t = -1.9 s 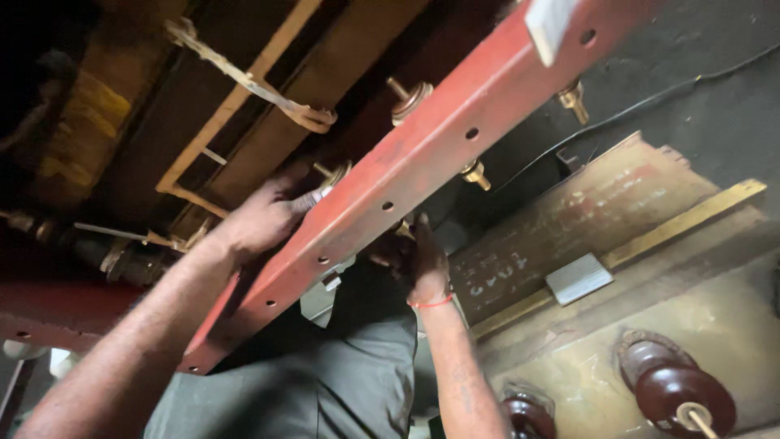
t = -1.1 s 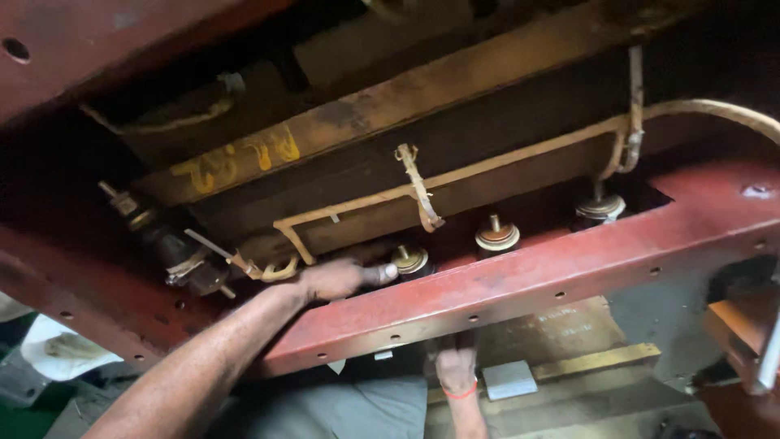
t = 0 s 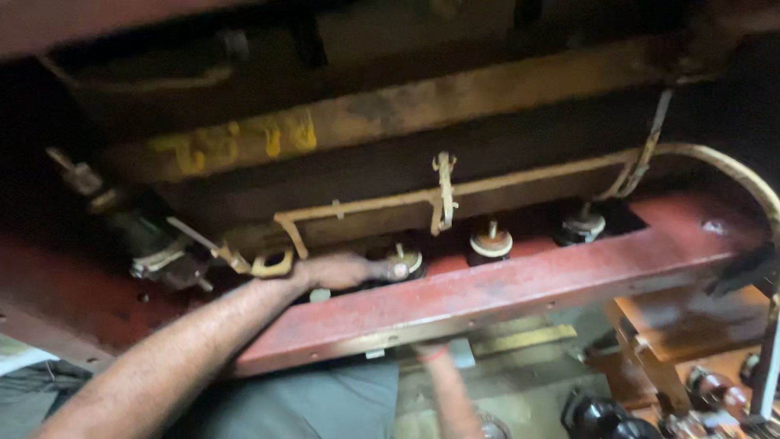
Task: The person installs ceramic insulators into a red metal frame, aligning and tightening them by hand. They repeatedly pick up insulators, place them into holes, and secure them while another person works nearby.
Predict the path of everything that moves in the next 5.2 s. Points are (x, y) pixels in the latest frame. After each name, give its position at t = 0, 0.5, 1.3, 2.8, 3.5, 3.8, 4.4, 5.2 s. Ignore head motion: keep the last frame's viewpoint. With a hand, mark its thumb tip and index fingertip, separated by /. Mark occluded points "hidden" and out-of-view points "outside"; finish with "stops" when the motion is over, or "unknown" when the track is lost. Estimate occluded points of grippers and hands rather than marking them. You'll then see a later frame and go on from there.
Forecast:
brown ceramic insulator with brass stud: (406, 265) (406, 257) (408, 252) (413, 240) (404, 283) (403, 285) (398, 293) (406, 299)
left hand: (408, 268)/(405, 260) (411, 265)/(406, 246) (413, 265)/(423, 233) (425, 242)/(428, 228) (383, 243)/(388, 234) (374, 224)/(377, 197) (356, 199)/(357, 173) (368, 202)/(373, 177)
right hand: (424, 276)/(417, 269) (441, 252)/(437, 247) (394, 281)/(398, 275) (413, 254)/(420, 250) (371, 287)/(394, 265) (370, 251)/(401, 238) (350, 250)/(349, 237) (345, 237)/(369, 218)

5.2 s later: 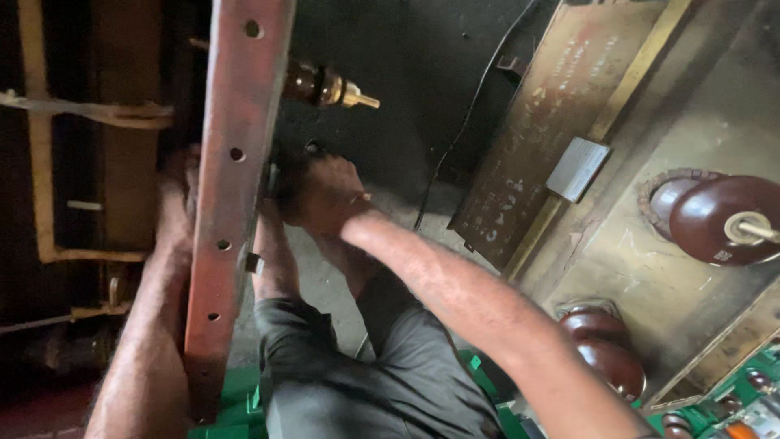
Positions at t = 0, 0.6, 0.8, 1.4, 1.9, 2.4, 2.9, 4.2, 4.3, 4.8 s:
brown ceramic insulator with brass stud: (292, 189) (290, 180) (296, 187) (282, 160) stops
brown ceramic insulator with brass stud: (61, 351) (61, 351) (61, 351) (61, 351) (61, 351) (61, 351) (61, 301) outside outside outside
left hand: (194, 160)/(206, 137) (193, 152)/(214, 138) (217, 145)/(233, 150) (207, 153)/(239, 165) (11, 354)/(4, 331) outside (98, 288)/(105, 243) outside outside outside
right hand: (267, 199)/(273, 165) (282, 224)/(287, 228) (271, 179)/(266, 175) (402, 286)/(405, 279) (410, 260)/(411, 256) (428, 255)/(427, 248) (432, 265)/(427, 256) outside outside outside

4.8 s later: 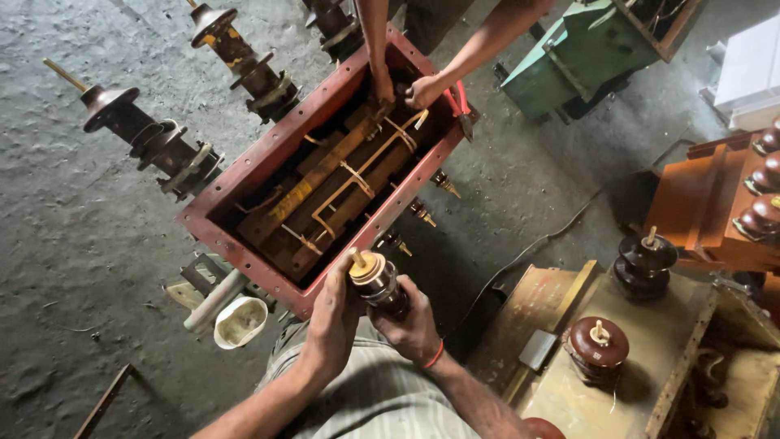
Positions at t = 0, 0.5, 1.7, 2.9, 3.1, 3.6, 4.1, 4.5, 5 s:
brown ceramic insulator with brass stud: (385, 293) (394, 298) (460, 321) (425, 288) (433, 302) (393, 312) (400, 327) (403, 266) (408, 260)
left hand: (329, 280)/(358, 260) (333, 236)/(393, 232) (429, 314)/(473, 302) (414, 312)/(415, 264) (410, 319)/(423, 284) (386, 353)/(403, 263) (374, 320)/(422, 288) (392, 261)/(393, 246) (378, 253)/(391, 230)
right hand: (370, 312)/(379, 290) (386, 324)/(387, 300) (529, 299)/(476, 266) (523, 286)/(488, 240) (498, 279)/(477, 264) (439, 302)/(426, 291) (407, 357)/(380, 353) (390, 280)/(399, 260) (393, 270)/(404, 248)

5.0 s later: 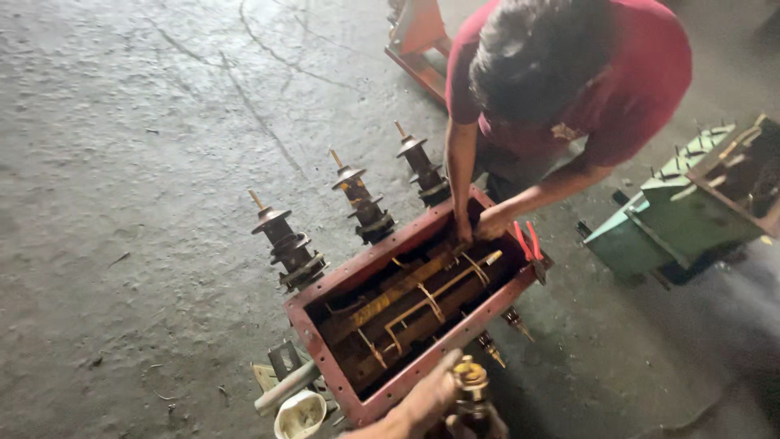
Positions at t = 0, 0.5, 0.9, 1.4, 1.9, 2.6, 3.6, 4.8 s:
brown ceramic insulator with brass stud: (472, 393) (501, 386) (492, 383) (490, 416) outside outside outside outside
brass nut and washer: hidden hidden hidden hidden hidden (447, 407) outside hidden
left hand: (441, 371)/(457, 355) (437, 368)/(461, 346) (435, 379)/(452, 350) (434, 367)/(454, 344) (435, 384)/(441, 347) (455, 424)/(464, 403) (427, 415)/(437, 433) (433, 437)/outside
right hand: (456, 406)/(470, 385) (480, 382)/(490, 374) (470, 408)/(478, 403) (470, 438)/(480, 415) outside/(487, 436) outside/(482, 435) outside outside

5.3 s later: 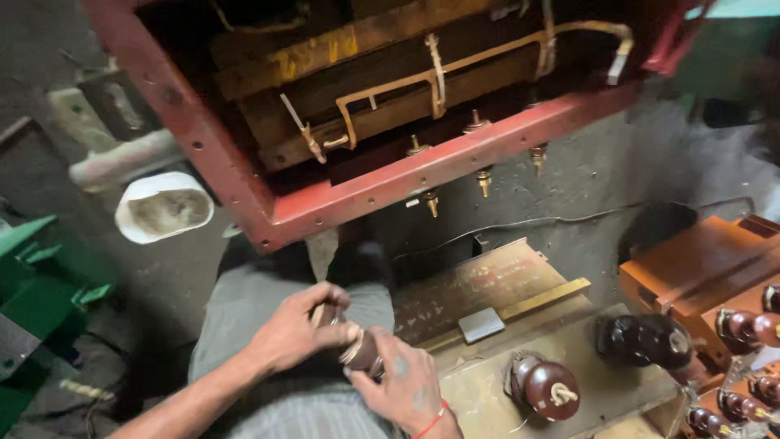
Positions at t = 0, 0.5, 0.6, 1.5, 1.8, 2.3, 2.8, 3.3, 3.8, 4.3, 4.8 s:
brown ceramic insulator with brass stud: (356, 348) (371, 291) (376, 289) (388, 270) (381, 253) (393, 259) (377, 215) (372, 224) (371, 210) stops
short brown ceramic insulator collar: hidden (333, 292) (334, 285) (267, 250) (286, 232) (284, 227) (295, 219) (288, 186) (298, 259) (244, 263) (237, 280)
tan sealing washer: hidden (352, 291) (353, 283) (284, 251) hidden hidden hidden hidden (318, 259) (372, 143) (350, 154)
brass nut and washer: (322, 317) (320, 293) (320, 286) hidden hidden hidden hidden hidden hidden hidden hidden
left hand: (352, 333)/(343, 307) (352, 311)/(349, 275) (353, 302)/(350, 268) (291, 268)/(295, 231) (305, 221)/(289, 205) (309, 214)/(300, 205) (314, 209)/(305, 187) (314, 192)/(299, 166) (299, 248)/(327, 218) (249, 247)/(273, 226) (235, 259)/(255, 228)
right hand: (351, 372)/(369, 330) (365, 320)/(368, 285) (371, 312)/(372, 278) (381, 281)/(385, 266) (390, 285)/(386, 274) (395, 286)/(394, 276) (362, 215)/(364, 198) (356, 235)/(376, 225) (325, 248)/(316, 239) (361, 139)/(360, 126) (332, 166)/(338, 160)

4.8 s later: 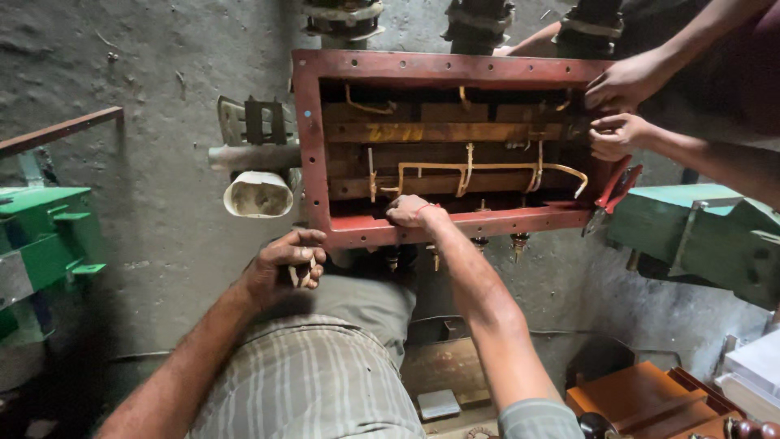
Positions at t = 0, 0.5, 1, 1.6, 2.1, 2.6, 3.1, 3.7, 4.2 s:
short brown ceramic insulator collar: (296, 271) (303, 268) (370, 257) (424, 202) (398, 209) (392, 208) (395, 215) hidden hidden
brass nut and washer: hidden hidden (352, 238) (342, 236) (313, 232) (347, 209) (373, 200) hidden hidden
left hand: (304, 253)/(320, 237) (303, 246)/(324, 235) (373, 250)/(375, 239) (350, 238)/(364, 229) (318, 225)/(328, 222) (357, 206)/(361, 197) (390, 193)/(386, 191) (389, 195)/(387, 193) (381, 196)/(378, 192)
right hand: (378, 214)/(378, 213) (362, 209)/(380, 214) (363, 285)/(363, 239) (413, 196)/(423, 196) (384, 209)/(394, 210) (388, 215)/(386, 205) (385, 229)/(383, 229) (387, 230)/(385, 225) (381, 215)/(382, 220)

